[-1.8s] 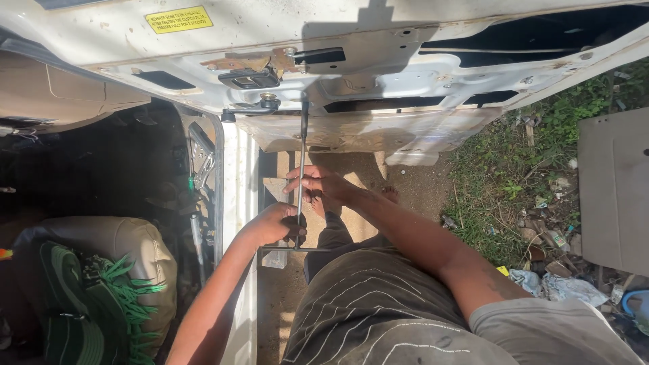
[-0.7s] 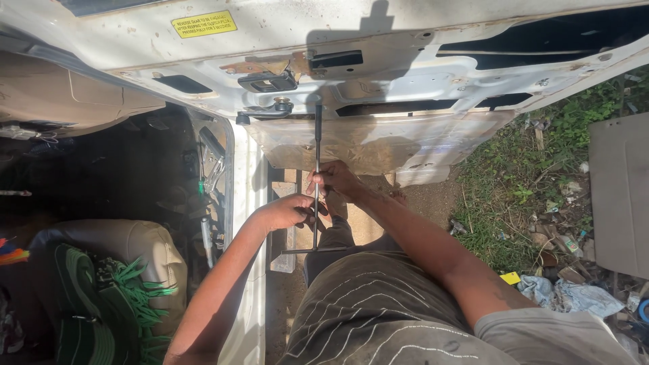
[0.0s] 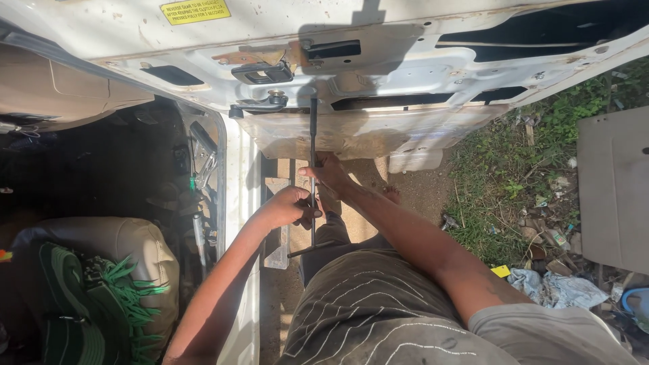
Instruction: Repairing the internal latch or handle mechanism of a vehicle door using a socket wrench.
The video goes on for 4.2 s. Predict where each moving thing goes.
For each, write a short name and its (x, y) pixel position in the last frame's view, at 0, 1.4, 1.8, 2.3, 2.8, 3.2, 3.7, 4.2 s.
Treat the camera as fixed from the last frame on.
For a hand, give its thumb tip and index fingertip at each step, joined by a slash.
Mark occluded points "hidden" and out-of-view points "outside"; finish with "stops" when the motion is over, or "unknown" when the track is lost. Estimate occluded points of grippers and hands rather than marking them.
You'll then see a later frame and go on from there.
left hand: (320, 212)/(319, 212) (323, 249)/(313, 242) (308, 248)/(311, 243) (301, 242)/(319, 245) (313, 244)/(312, 245) (300, 234)/(319, 243) (305, 238)/(317, 248) (308, 236)/(318, 245)
right hand: (303, 171)/(308, 167) (313, 173)/(310, 173) (315, 173)/(307, 172) (312, 170)/(312, 172) (311, 164)/(309, 167) (313, 159)/(310, 163) (318, 157)/(314, 158) (319, 156)/(314, 159)

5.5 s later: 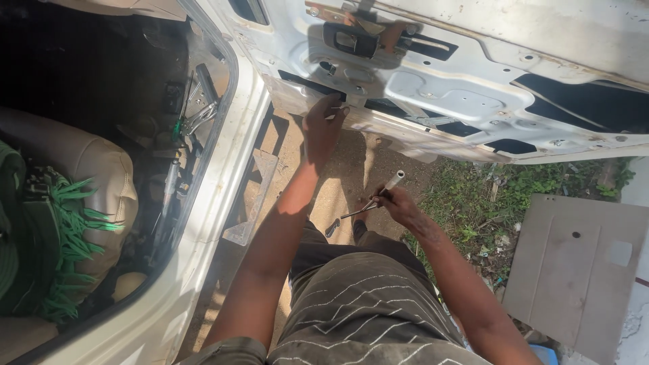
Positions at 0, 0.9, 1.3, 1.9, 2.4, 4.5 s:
T-handle socket wrench: (383, 193) (440, 231) (442, 233) (461, 254) (441, 322) (379, 305)
left hand: (343, 113)/(338, 101) (359, 88)/(357, 85) (342, 98)/(342, 97) (291, 201)/(292, 203) (266, 254)/(266, 253) (340, 242)/(337, 241)
right hand: (375, 199)/(373, 202) (432, 235)/(431, 235) (430, 235)/(430, 234) (444, 257)/(444, 251) (430, 322)/(429, 319) (378, 305)/(372, 294)

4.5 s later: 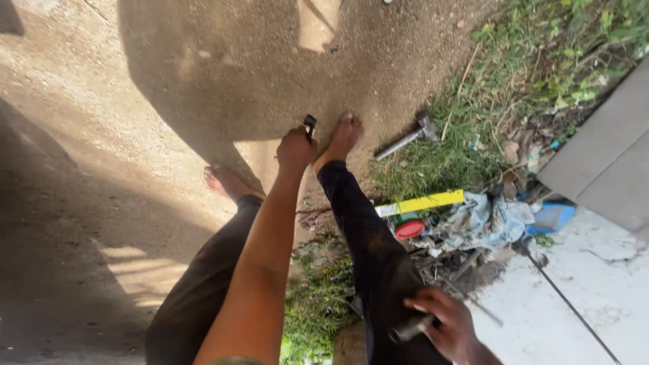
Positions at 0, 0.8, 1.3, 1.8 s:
T-handle socket wrench: (426, 319) outside outside outside
black window crank handle: (308, 128) outside hidden hidden
right hand: (419, 308)/(407, 291) outside unknown

